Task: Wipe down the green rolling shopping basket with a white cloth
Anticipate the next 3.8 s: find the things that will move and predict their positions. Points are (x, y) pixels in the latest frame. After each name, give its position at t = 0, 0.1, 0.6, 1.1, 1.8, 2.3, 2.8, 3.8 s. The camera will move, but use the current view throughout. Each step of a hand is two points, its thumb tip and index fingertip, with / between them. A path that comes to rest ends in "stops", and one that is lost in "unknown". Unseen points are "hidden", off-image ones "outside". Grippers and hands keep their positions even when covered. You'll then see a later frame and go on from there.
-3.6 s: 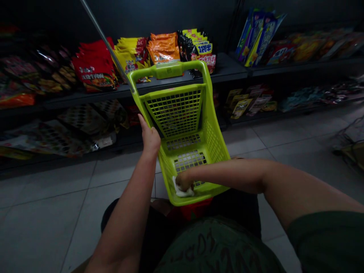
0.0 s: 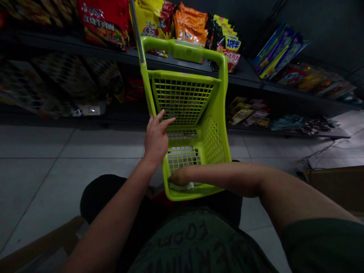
green rolling shopping basket: (185, 129) (184, 127) (183, 127) (182, 128) (182, 129) (182, 135) (185, 140) (170, 136)
white cloth: (183, 185) (190, 183) (202, 181) (203, 172) (199, 170) (199, 159) (199, 149) (208, 129)
left hand: (161, 130)/(174, 119) (160, 129)/(173, 119) (157, 129)/(171, 120) (153, 124)/(167, 109) (157, 120)/(151, 96) (153, 126)/(164, 116) (155, 129)/(165, 111) (141, 119)/(148, 105)
right hand: (178, 185)/(171, 186) (189, 186)/(178, 190) (210, 179)/(202, 185) (208, 169)/(203, 171) (202, 168)/(200, 174) unknown

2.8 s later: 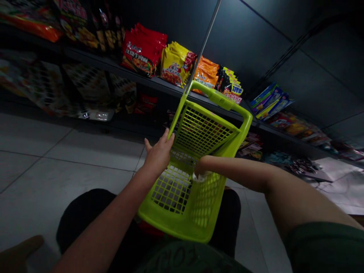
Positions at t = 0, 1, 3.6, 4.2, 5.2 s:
green rolling shopping basket: (191, 165) (175, 157) (203, 164) (202, 162) (202, 155)
white cloth: (200, 175) (214, 159) (213, 161) (198, 181) (178, 215)
left hand: (164, 150)/(177, 135) (154, 139)/(162, 126) (217, 175)/(209, 163) (217, 171)/(209, 160) (213, 168)/(207, 158)
right hand: (197, 148)/(198, 149) (219, 169)/(212, 170) (210, 163)/(208, 160) (192, 188)/(193, 182) (174, 230)/(176, 219)

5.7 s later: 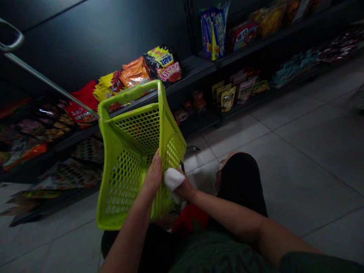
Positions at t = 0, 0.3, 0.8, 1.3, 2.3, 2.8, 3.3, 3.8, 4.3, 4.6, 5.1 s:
green rolling shopping basket: (139, 155) (142, 157) (141, 161) (140, 161) (145, 160) (144, 162) (144, 163) (143, 163) (141, 166) stops
white cloth: (173, 180) (182, 153) (189, 151) (155, 218) (175, 147) (163, 186) (151, 183) (165, 165) (188, 164) (182, 134) (196, 124)
left hand: (157, 155)/(160, 148) (160, 157)/(160, 150) (159, 166)/(161, 158) (156, 171)/(160, 161) (154, 175)/(163, 166) (140, 171)/(167, 166) (140, 172)/(167, 168) (145, 172)/(169, 169) (160, 183)/(170, 170) (169, 187)/(174, 170) (168, 186)/(173, 170)
right hand: (171, 171)/(172, 166) (178, 165)/(177, 158) (183, 156)/(185, 149) (156, 205)/(160, 198) (170, 158)/(169, 148) (161, 199)/(159, 184) (165, 189)/(155, 191) (171, 178)/(166, 169) (185, 157)/(185, 150) (186, 122)/(191, 124) (196, 129)/(197, 119)

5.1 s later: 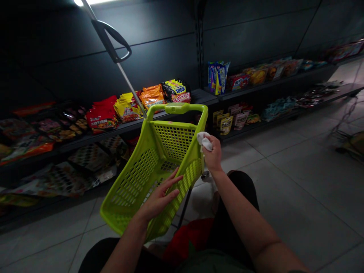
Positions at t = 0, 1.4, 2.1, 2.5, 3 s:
green rolling shopping basket: (158, 168) (154, 173) (148, 172) (148, 172) (152, 171)
white cloth: (204, 141) (173, 186) (189, 157) (185, 170) (196, 172)
left hand: (179, 190)/(184, 177) (146, 179)/(168, 175) (154, 191)/(159, 178) (162, 181)/(167, 173) (172, 175)/(174, 168)
right hand: (204, 145)/(206, 137) (180, 186)/(175, 187) (190, 165)/(189, 155) (185, 179)/(179, 174) (192, 177)/(191, 174)

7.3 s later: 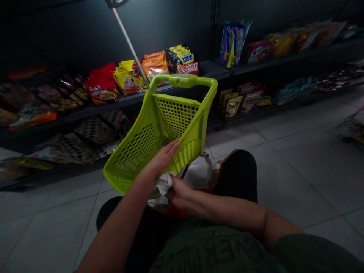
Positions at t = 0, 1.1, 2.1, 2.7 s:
green rolling shopping basket: (164, 136) (148, 141) (127, 140) (115, 141)
white cloth: hidden (186, 133) (179, 106) (155, 96)
left hand: (179, 144)/(182, 140) (155, 156)/(161, 149) (160, 141)/(159, 147) (148, 154)/(148, 155)

